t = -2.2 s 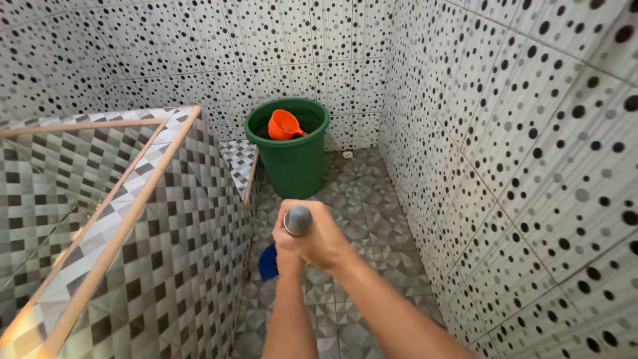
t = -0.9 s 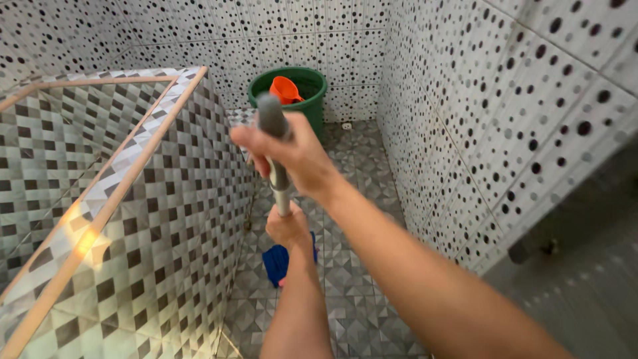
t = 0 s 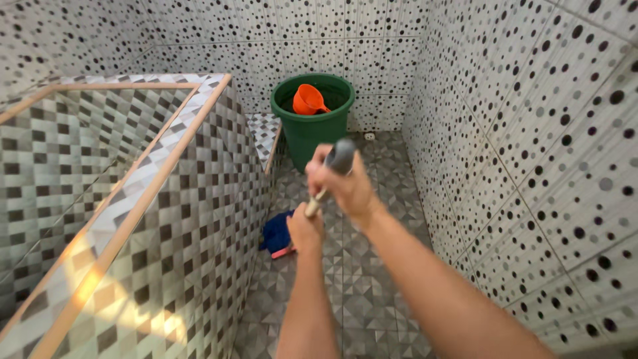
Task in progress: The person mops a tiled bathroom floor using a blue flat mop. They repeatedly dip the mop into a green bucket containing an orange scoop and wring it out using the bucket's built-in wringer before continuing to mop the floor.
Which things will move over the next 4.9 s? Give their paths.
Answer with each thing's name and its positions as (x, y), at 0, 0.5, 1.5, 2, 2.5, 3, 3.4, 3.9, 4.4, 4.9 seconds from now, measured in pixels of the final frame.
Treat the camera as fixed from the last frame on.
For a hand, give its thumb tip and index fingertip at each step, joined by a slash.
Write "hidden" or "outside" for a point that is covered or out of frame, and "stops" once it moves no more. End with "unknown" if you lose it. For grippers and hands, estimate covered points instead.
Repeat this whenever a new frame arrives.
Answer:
blue mop with grey handle: (311, 209) (325, 242) (268, 249) (259, 250) (282, 273) (314, 257) (314, 212) (316, 231) (305, 251) (326, 236)
left hand: (319, 207)/(312, 210) (332, 221)/(324, 227) (298, 223)/(294, 212) (285, 234)/(281, 236) (291, 249)/(296, 258) (323, 236)/(321, 244) (323, 203)/(320, 207) (329, 214)/(320, 222) (308, 230)/(306, 241) (333, 220)/(330, 227)
right hand: (310, 172)/(316, 181) (325, 113)/(329, 148) (222, 240)/(239, 230) (196, 235)/(212, 239) (181, 203)/(208, 225) (277, 207)/(294, 221) (280, 156)/(291, 172) (280, 139)/(292, 161) (243, 146)/(261, 175) (291, 170)/(304, 190)

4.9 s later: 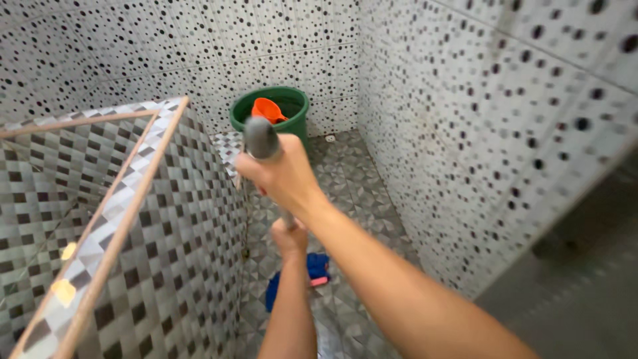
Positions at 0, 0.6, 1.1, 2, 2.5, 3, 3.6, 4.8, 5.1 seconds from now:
blue mop with grey handle: (289, 221) (293, 193) (299, 206) (343, 181) (328, 191) (316, 222) (320, 204) (326, 209) (333, 217)
left hand: (298, 212)/(297, 219) (312, 191)/(306, 187) (312, 200)/(308, 209) (349, 180)/(346, 186) (340, 194)/(335, 194) (320, 214)/(317, 219) (325, 201)/(323, 209) (331, 205)/(326, 212) (333, 207)/(332, 218)
right hand: (240, 159)/(254, 174) (265, 165)/(278, 167) (240, 116)/(255, 133) (321, 104)/(330, 116) (307, 153)/(317, 159) (267, 174)/(284, 182) (289, 146)/(303, 159) (289, 134)/(306, 148) (291, 120)/(306, 138)

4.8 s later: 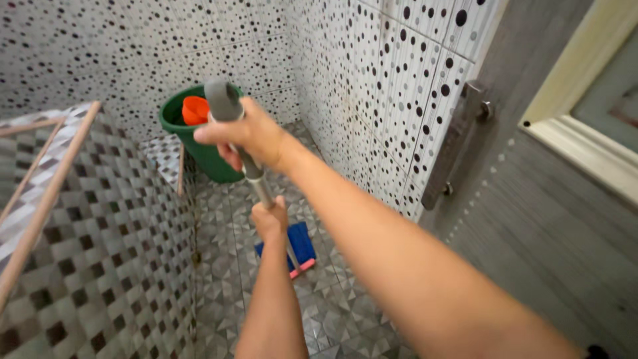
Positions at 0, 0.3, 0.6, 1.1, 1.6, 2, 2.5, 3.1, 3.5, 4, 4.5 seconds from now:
blue mop with grey handle: (267, 200) (272, 206) (275, 209) (268, 189) (269, 179) (272, 192) (253, 204) (249, 185) (263, 192) (290, 188) (327, 164)
left hand: (280, 197)/(277, 205) (280, 198)/(281, 209) (281, 201)/(281, 211) (284, 184)/(276, 191) (285, 180)/(281, 185) (285, 190)/(284, 200) (266, 198)/(266, 207) (253, 171)/(262, 168) (281, 191)/(279, 197) (304, 185)/(302, 195) (339, 168)/(335, 176)
right hand: (201, 135)/(223, 146) (194, 121)/(216, 136) (207, 130)/(221, 140) (224, 148)/(237, 150) (216, 112)/(232, 125) (208, 79)/(226, 103) (183, 134)/(201, 149) (211, 166)/(228, 167) (198, 129)/(219, 138) (229, 64)/(242, 84) (301, 72)/(313, 92)

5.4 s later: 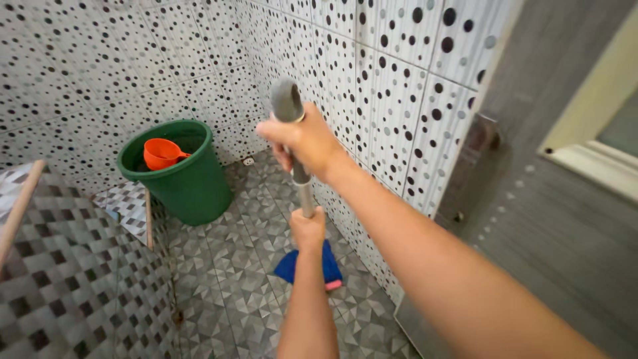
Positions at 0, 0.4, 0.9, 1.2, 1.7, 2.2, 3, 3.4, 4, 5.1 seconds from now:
blue mop with grey handle: (308, 210) (319, 207) (322, 187) (321, 180) (322, 198) (329, 193) (324, 179) (327, 190) (322, 179) (318, 192)
left hand: (319, 207)/(316, 219) (329, 206)/(327, 215) (336, 188)/(334, 196) (336, 182)/(332, 189) (337, 197)/(334, 206) (342, 192)/(339, 200) (343, 183)/(338, 189) (348, 190)/(343, 195) (341, 182)/(340, 183) (341, 193)/(337, 196)
right hand: (261, 127)/(280, 141) (287, 116)/(298, 130) (293, 113)/(303, 129) (290, 103)/(301, 121) (283, 82)/(293, 101) (305, 95)/(312, 114) (304, 109)/(314, 121) (299, 96)/(311, 109) (299, 106)/(304, 114) (296, 116)/(306, 126)

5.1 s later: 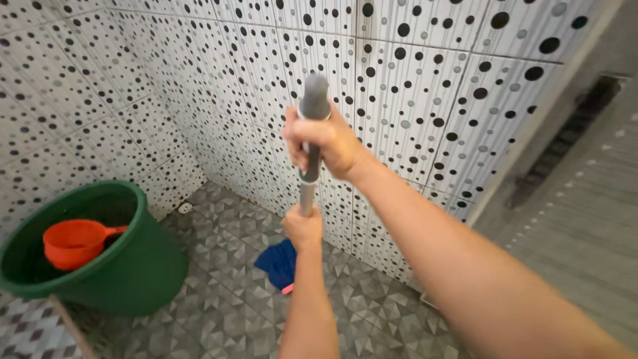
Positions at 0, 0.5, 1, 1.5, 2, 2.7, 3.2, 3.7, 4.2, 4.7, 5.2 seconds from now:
blue mop with grey handle: (305, 209) (307, 200) (294, 179) (297, 204) (305, 212) (288, 193) (298, 216) (300, 221) (289, 196) (299, 203) (312, 212)
left hand: (313, 205)/(309, 209) (314, 200)/(309, 205) (301, 181)/(297, 186) (305, 202)/(300, 205) (306, 205)/(305, 209) (293, 192)/(290, 200) (303, 210)/(296, 218) (308, 215)/(300, 224) (299, 197)/(294, 201) (303, 201)/(300, 211) (313, 206)/(311, 215)
right hand: (287, 130)/(299, 139) (307, 127)/(317, 136) (282, 121)/(288, 125) (282, 153)/(294, 158) (280, 144)/(297, 151) (247, 119)/(258, 135) (260, 142)/(272, 159) (261, 164)/(269, 169) (265, 144)/(272, 149) (270, 135)/(282, 150) (276, 121)/(290, 138)

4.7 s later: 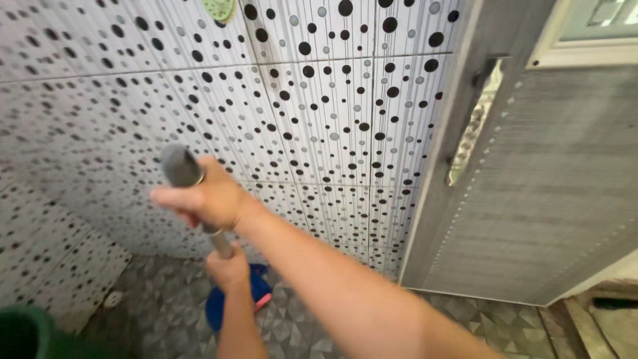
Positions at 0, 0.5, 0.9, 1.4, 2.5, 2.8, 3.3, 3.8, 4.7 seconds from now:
blue mop with grey handle: (224, 250) (239, 257) (233, 242) (224, 226) (218, 265) (215, 249) (214, 234) (233, 243) (200, 240)
left hand: (234, 242)/(234, 253) (244, 244)/(246, 254) (243, 232)/(244, 240) (240, 221)/(239, 229) (232, 251)/(233, 261) (230, 239)/(230, 245) (231, 223)/(231, 233) (252, 226)/(251, 236) (218, 231)/(216, 234)
right hand: (152, 200)/(175, 210) (147, 188)/(173, 200) (162, 182)/(180, 190) (165, 168)/(181, 173) (122, 226)/(151, 236) (140, 208)/(162, 220) (120, 163)/(149, 181) (128, 135)/(150, 151) (134, 198)/(152, 198)

